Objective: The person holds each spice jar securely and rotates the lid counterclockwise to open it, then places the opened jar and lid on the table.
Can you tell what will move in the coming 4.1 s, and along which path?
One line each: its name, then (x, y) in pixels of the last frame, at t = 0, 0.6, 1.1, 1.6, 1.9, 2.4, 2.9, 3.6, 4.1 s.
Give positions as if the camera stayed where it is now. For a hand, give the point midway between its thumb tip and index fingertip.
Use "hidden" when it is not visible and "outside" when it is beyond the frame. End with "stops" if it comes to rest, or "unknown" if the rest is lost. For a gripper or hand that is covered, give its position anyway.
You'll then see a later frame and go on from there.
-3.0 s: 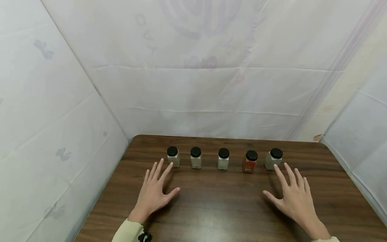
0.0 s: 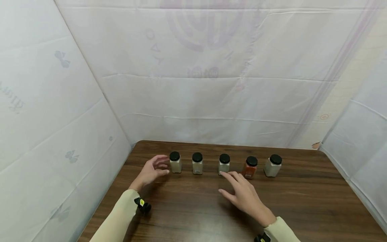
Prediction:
right hand: (215, 182) (200, 176) (193, 174) (187, 172) (182, 169) (178, 168) (172, 165) (169, 160) (168, 158)

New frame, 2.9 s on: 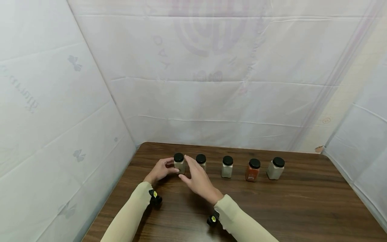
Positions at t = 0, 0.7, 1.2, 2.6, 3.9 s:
right hand: (177, 166) (174, 161) (172, 158) stops

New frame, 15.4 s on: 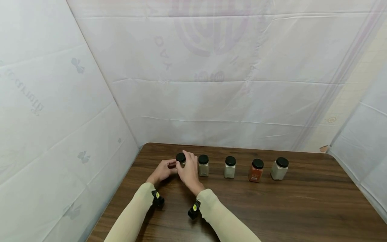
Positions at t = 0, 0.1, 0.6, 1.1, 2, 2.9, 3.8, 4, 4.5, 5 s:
black spice jar lid: (181, 157) (181, 157) (180, 156) (182, 151) (187, 150) (191, 153) (189, 163) (187, 165) (185, 170) (181, 176)
right hand: (175, 156) (174, 156) (174, 155) (175, 150) (179, 150) (184, 154) (182, 164) (180, 165) (178, 170) (175, 177)

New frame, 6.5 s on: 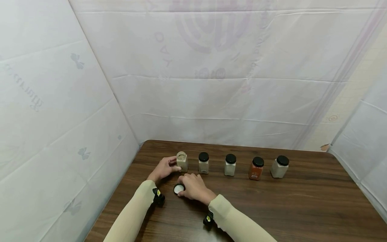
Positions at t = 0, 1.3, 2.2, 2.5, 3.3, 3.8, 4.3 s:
left hand: (176, 163) (175, 163) (175, 163) (175, 163) (173, 164) (171, 162) (170, 158)
right hand: (172, 190) (170, 189) (175, 186) (177, 185) (186, 182) (193, 182) unknown

